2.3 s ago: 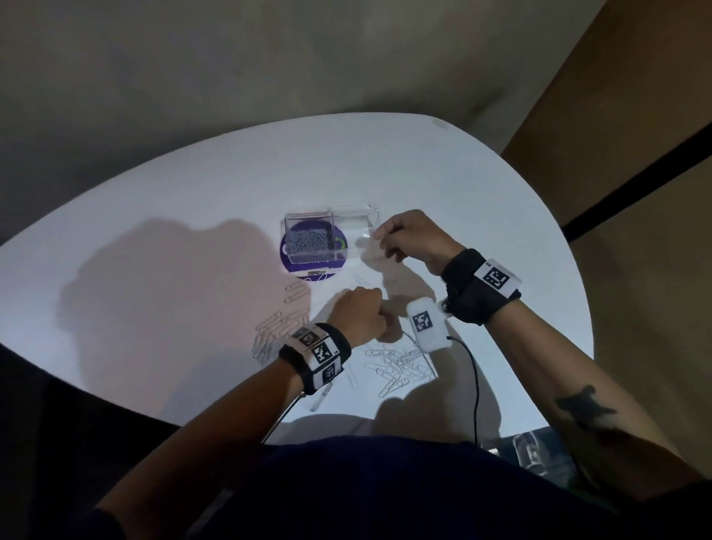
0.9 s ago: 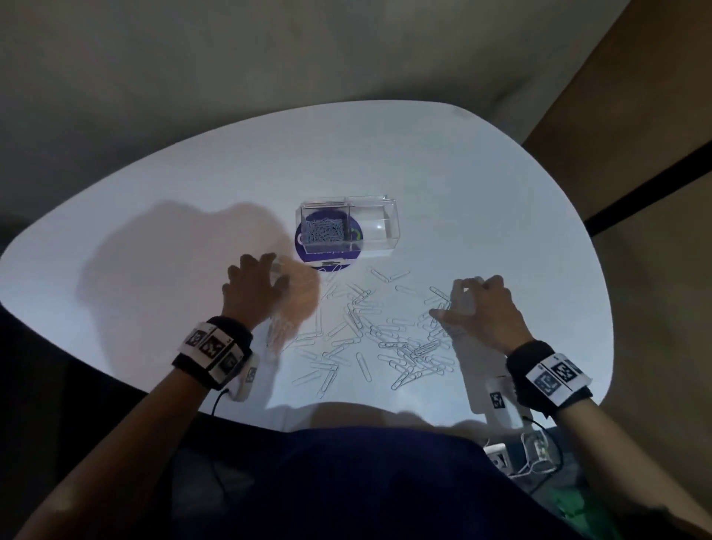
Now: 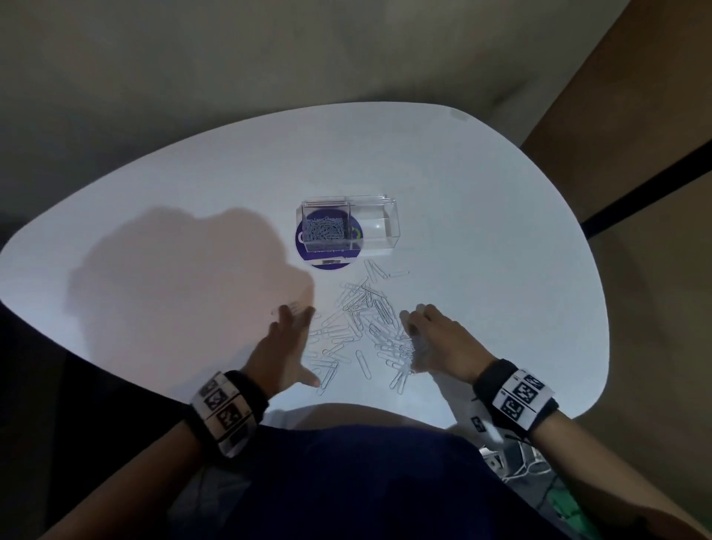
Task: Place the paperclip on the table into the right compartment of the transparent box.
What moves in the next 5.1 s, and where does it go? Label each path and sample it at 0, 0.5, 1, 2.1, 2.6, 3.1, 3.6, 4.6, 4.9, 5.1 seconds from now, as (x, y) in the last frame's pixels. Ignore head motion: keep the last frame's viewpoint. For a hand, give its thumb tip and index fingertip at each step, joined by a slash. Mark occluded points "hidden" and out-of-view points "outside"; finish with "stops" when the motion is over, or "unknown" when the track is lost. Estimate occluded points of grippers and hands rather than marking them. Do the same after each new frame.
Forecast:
pile of white paperclips: (363, 328) (365, 325) (370, 304) (382, 318) (382, 318) (382, 318) (382, 318) (374, 310) (381, 312) (381, 312)
bunch of white paperclips: hidden hidden hidden (397, 277) (374, 203) hidden hidden hidden hidden hidden
bunch of white paperclips: hidden hidden hidden (360, 277) (367, 255) (372, 203) hidden hidden hidden hidden
bunch of white paperclips: hidden hidden hidden hidden hidden hidden hidden (394, 308) (403, 288) (400, 262)
left hand: (315, 392)/(308, 313) (312, 337)/(284, 298) (363, 347)/(357, 305) (357, 282)/(359, 276) (371, 271)/(366, 263) (378, 215)/(373, 213) (366, 223)/(377, 215) (355, 331)/(362, 282) (341, 307)/(355, 298) (344, 294)/(351, 293)
right hand: (415, 372)/(414, 336) (399, 370)/(418, 357) (394, 338)/(393, 328) (401, 289)/(400, 279) (380, 216)/(373, 207) (428, 218)/(425, 221) (402, 285)/(411, 282) (395, 320)/(394, 309) (406, 301)/(399, 294) (411, 272)/(405, 263)

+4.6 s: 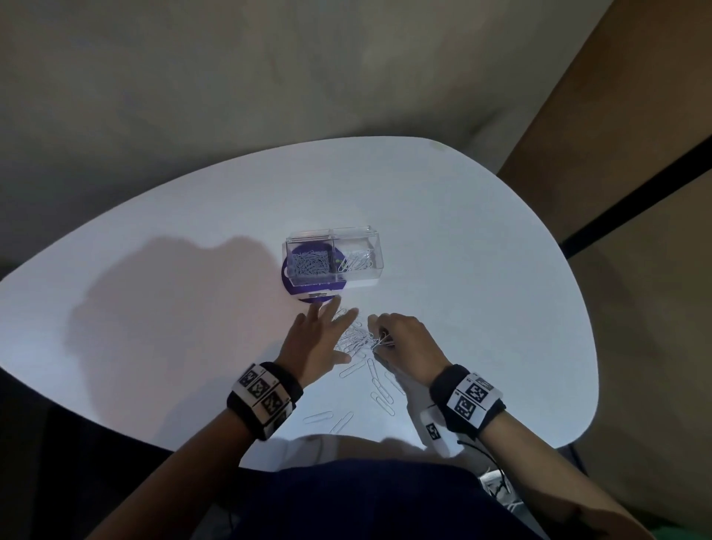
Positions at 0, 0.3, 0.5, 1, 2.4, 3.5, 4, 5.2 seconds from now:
pile of white paperclips: (359, 345) (364, 348) (364, 348) (364, 348) (343, 352) (354, 335) hidden hidden
bunch of white paperclips: (380, 340) (389, 320) (383, 294) hidden hidden hidden hidden hidden
left hand: (343, 365)/(348, 314) (329, 341)/(342, 331) (330, 328)/(337, 327) (339, 299)/(342, 285) (309, 432)/(312, 347) (331, 352)/(340, 336) (328, 322)/(327, 330) (360, 256)/(364, 247)
right hand: (382, 352)/(380, 341) (392, 332)/(384, 326) (395, 304)/(388, 296) (364, 256)/(356, 253) (360, 382)/(370, 363) (372, 349)/(369, 333) (387, 314)/(388, 317) (382, 353)/(396, 333)

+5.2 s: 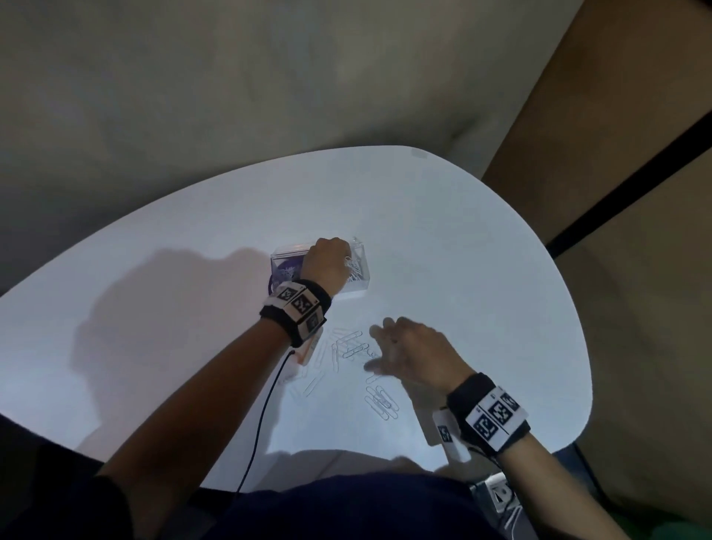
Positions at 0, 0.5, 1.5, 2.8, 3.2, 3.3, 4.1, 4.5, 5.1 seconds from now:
left hand: (346, 268)/(350, 258) (324, 325)/(320, 317) (342, 365)/(345, 341) (326, 278)/(311, 280) (349, 270)/(346, 260) (344, 269)/(347, 252) (335, 357)/(336, 346) (344, 366)/(343, 344) (330, 339)/(329, 341)
right hand: (371, 366)/(385, 345) (374, 371)/(378, 348) (379, 344)/(386, 347) (379, 269)/(375, 266) (396, 339)/(413, 340) (392, 374)/(403, 348) (384, 341)/(384, 345) (371, 343)/(370, 346) (379, 315)/(391, 319)

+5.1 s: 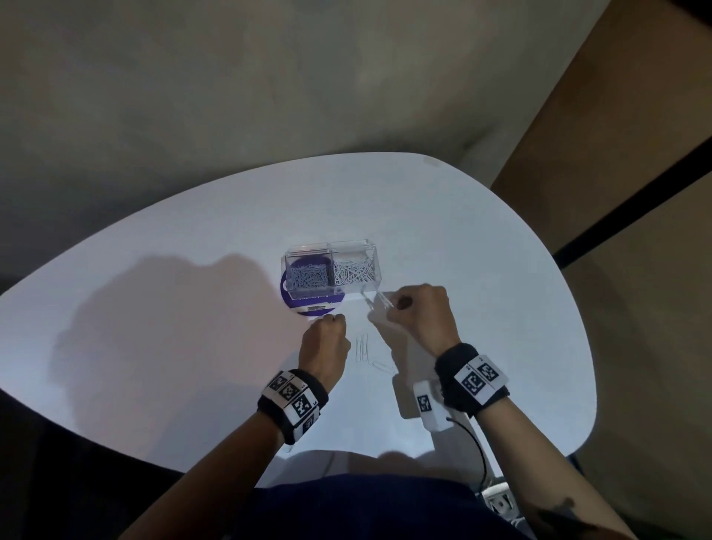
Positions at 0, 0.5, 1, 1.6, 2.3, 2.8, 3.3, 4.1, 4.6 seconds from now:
white paperclip: hidden hidden hidden hidden hidden (348, 349) (345, 346) (334, 295) hidden
left hand: (340, 337)/(339, 339) (329, 328)/(330, 322) (347, 254)/(360, 253) (332, 351)/(342, 343) (339, 359)/(353, 343) (337, 356)/(333, 347) (337, 354)/(333, 347) (326, 311)/(327, 306) (345, 264)/(349, 264)
right hand: (390, 315)/(402, 320) (366, 271)/(359, 271) (387, 334)/(397, 336) (380, 365)/(383, 364) (383, 355)/(367, 345) (387, 342)/(382, 333) (366, 351)/(374, 348) (363, 274)/(358, 271) (387, 244)/(386, 252)

